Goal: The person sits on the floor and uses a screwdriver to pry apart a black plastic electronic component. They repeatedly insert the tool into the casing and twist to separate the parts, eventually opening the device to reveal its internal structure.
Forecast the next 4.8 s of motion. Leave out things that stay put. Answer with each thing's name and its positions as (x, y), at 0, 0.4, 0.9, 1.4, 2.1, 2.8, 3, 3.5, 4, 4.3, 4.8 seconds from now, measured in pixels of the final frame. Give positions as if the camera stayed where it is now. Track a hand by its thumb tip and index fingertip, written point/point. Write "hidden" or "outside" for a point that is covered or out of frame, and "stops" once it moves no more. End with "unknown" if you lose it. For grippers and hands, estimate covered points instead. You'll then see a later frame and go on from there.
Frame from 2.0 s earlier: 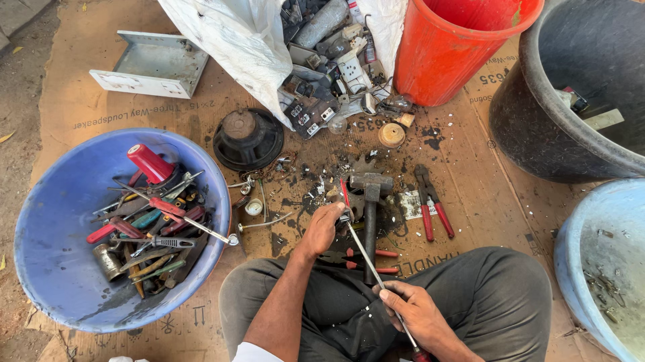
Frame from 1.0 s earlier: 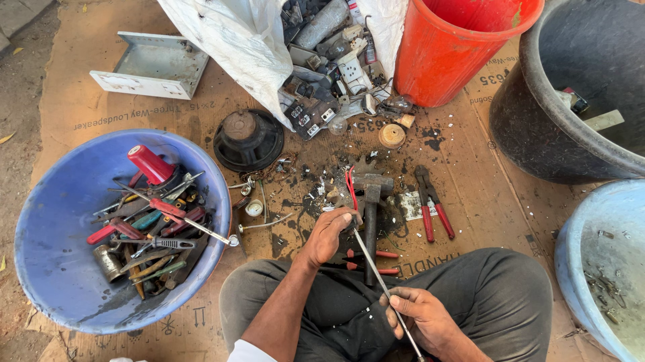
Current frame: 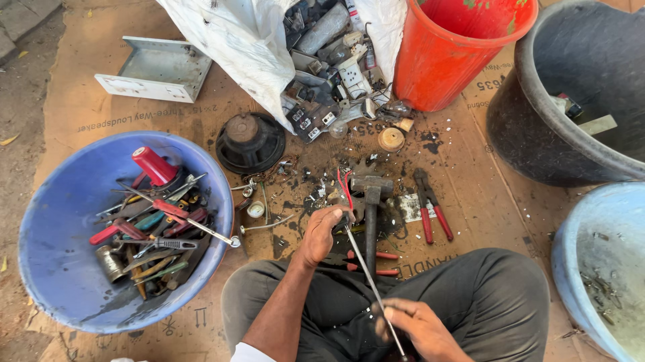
long screwdriver with red handle: (378, 297) (381, 299) (383, 300) (384, 299) (385, 298) (387, 298) stops
right hand: (387, 312)/(373, 309) (381, 322)/(386, 317) (383, 321)/(389, 317) (385, 318)/(382, 308) (384, 313)/(391, 320) (388, 311)/(383, 304) (384, 312)/(392, 316) (382, 309)/(394, 309) (382, 314)/(390, 310) (384, 311)/(395, 313) (389, 309)/(381, 313)

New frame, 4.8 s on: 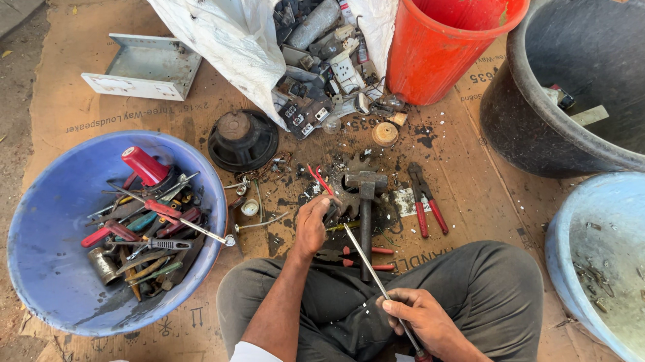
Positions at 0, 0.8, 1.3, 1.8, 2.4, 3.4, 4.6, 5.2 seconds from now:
black plastic component with red wires: (330, 209) (338, 217) (341, 218) (341, 220) (343, 220) (343, 220) (344, 220) (330, 210)
left hand: (322, 201)/(339, 207) (336, 210)/(351, 218) (339, 210)/(352, 217) (346, 214)/(351, 218) (347, 213)/(354, 216) (347, 213)/(354, 216) (348, 212)/(355, 216) (325, 195)/(341, 203)
right hand: (384, 303)/(377, 307) (382, 303)/(373, 305) (384, 302)/(374, 305) (388, 305)/(377, 305) (389, 311)/(381, 310) (392, 309)/(388, 321) (388, 304)/(381, 314) (391, 316)/(383, 310)

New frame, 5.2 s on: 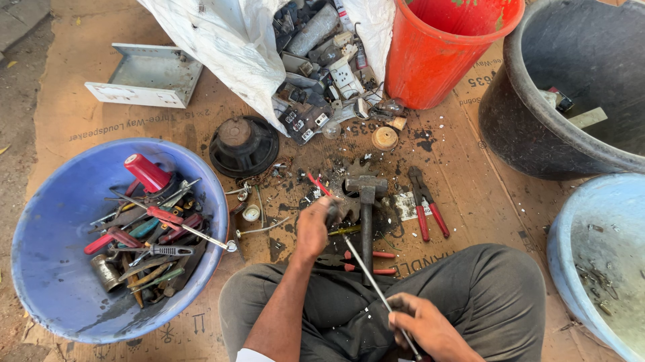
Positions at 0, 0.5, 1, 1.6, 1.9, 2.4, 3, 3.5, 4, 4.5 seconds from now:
long screwdriver with red handle: (384, 301) (370, 297) (373, 295) (376, 298) (370, 299) (371, 298) (372, 300) (375, 301) stops
black plastic component with red wires: (331, 213) (317, 215) (322, 216) (329, 218) (330, 218) (336, 221) stops
left hand: (325, 198)/(342, 206) (297, 187)/(323, 191) (307, 191)/(332, 196) (326, 202)/(344, 209) (328, 204)/(345, 210) (337, 213)/(350, 216) (330, 214)/(346, 215) stops
right hand: (392, 319)/(384, 313) (383, 316)/(370, 307) (382, 309)/(369, 302) (388, 305)/(369, 305) (378, 315)/(372, 314) (377, 317)/(371, 314) (386, 318)/(380, 331) (388, 315)/(380, 324) (383, 311)/(381, 323) (379, 317)/(384, 323)

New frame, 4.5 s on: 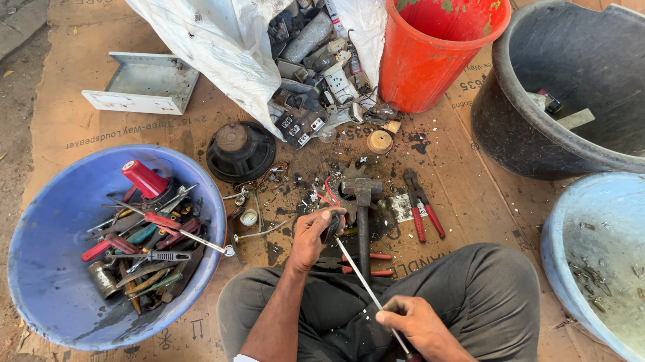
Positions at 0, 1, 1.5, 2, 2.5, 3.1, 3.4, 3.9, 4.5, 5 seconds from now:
black plastic component with red wires: (332, 225) (334, 225) (335, 225) (333, 225) (331, 217) (315, 210) (322, 221) (325, 221) (327, 221) (333, 222)
left hand: (327, 212)/(344, 214) (330, 214)/(346, 216) (331, 215)/(346, 216) (330, 213)/(346, 215) (330, 210)/(342, 206) (320, 198)/(324, 192) (315, 198)/(332, 198) (320, 200)/(336, 200) (322, 202)/(338, 203) (334, 211)/(345, 211)
right hand: (378, 317)/(383, 323) (375, 318)/(382, 314) (382, 307)/(376, 315) (380, 308)/(378, 319) (378, 305)/(375, 317) (380, 311)/(371, 315) (376, 304)/(365, 307) (375, 300)/(366, 305) (375, 299)/(366, 304) (370, 311)/(376, 311)

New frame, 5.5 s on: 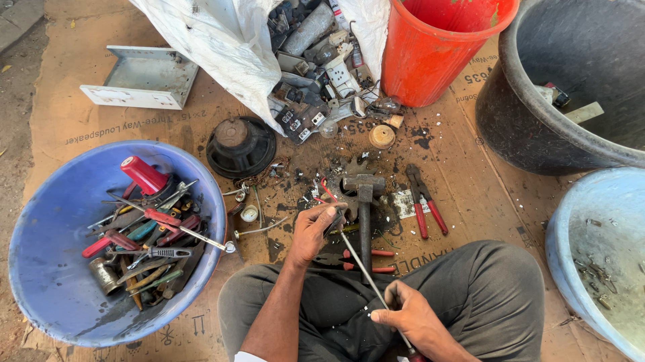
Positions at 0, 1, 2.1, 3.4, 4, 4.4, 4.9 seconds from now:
right hand: (373, 315)/(386, 305) (375, 305)/(368, 305) (374, 305)/(374, 309) (375, 316)/(386, 311) (382, 313)/(377, 304) (375, 319)/(379, 299) (379, 313)/(376, 317)

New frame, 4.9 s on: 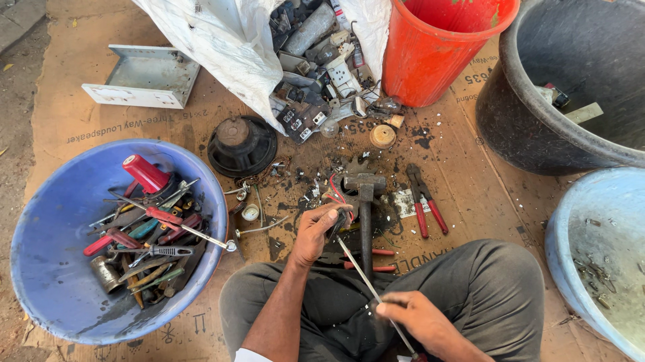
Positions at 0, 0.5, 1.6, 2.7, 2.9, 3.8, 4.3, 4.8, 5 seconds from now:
left hand: (334, 211)/(350, 211) (336, 212)/(352, 211) (337, 212)/(352, 210) (315, 197)/(339, 200) (318, 197)/(341, 202) (328, 209)/(350, 214) (325, 201)/(345, 206) stops
right hand: (380, 311)/(377, 315) (379, 307)/(378, 314) (378, 308)/(373, 302) (378, 300)/(370, 295) (379, 299)/(370, 293) (382, 297)/(371, 298) (379, 301)/(365, 306) (371, 310)/(376, 309) (381, 305)/(375, 313)

